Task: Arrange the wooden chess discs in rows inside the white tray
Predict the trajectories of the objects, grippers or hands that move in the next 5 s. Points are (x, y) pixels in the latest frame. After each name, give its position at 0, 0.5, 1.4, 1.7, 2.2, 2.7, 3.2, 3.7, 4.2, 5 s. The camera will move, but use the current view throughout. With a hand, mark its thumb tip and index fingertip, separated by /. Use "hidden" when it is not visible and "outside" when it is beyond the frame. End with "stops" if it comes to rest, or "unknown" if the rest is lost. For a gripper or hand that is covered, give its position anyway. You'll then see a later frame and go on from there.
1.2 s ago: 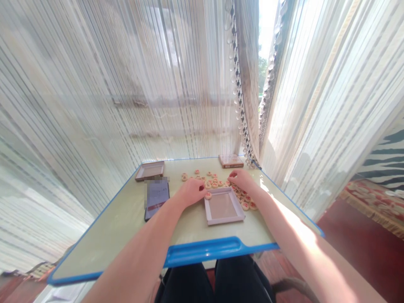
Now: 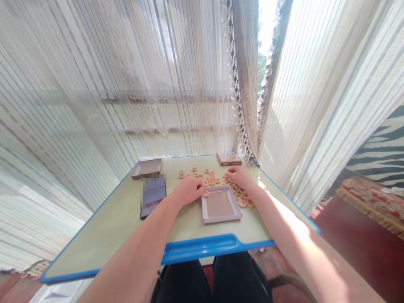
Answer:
right hand: (227, 175)/(228, 173) (226, 175)/(228, 174) (227, 177)/(229, 176) (227, 176)/(228, 177) (225, 176)/(227, 177) (226, 177)/(226, 178) (226, 176)/(226, 178) (226, 178)/(227, 179) (226, 178)/(228, 180) (220, 178)/(220, 179)

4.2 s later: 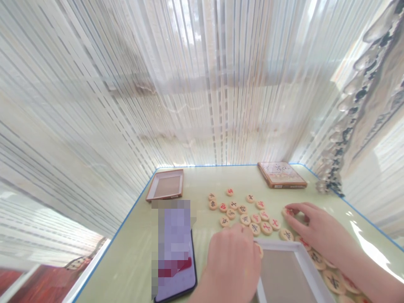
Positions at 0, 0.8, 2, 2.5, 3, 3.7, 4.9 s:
wooden chess disc with red character: (259, 251) (259, 251) (259, 251) (259, 251) (259, 251) (259, 251) (267, 273)
wooden chess disc with red character: hidden (281, 218) (275, 276) (272, 280) (270, 276) (265, 273) (265, 273)
left hand: (249, 241)/(249, 249) (246, 235)/(245, 244) (248, 242)/(242, 253) stops
right hand: (286, 213)/(285, 212) (283, 221)/(278, 215) (282, 270)/(264, 263) (268, 257)/(259, 253) (276, 286)/(273, 278) (271, 261)/(257, 257) (274, 270)/(257, 266)

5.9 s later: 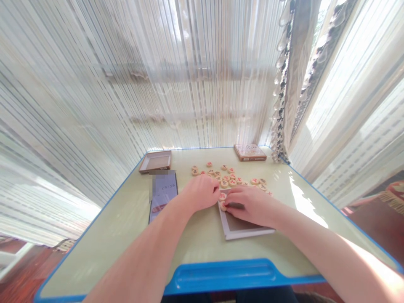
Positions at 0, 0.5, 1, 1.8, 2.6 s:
left hand: (214, 191)/(212, 197) (214, 191)/(212, 198) (210, 189)/(208, 196) (203, 174)/(203, 174) (201, 185)/(201, 183)
right hand: (228, 208)/(224, 210) (228, 208)/(225, 209) (238, 188)/(233, 188) unknown

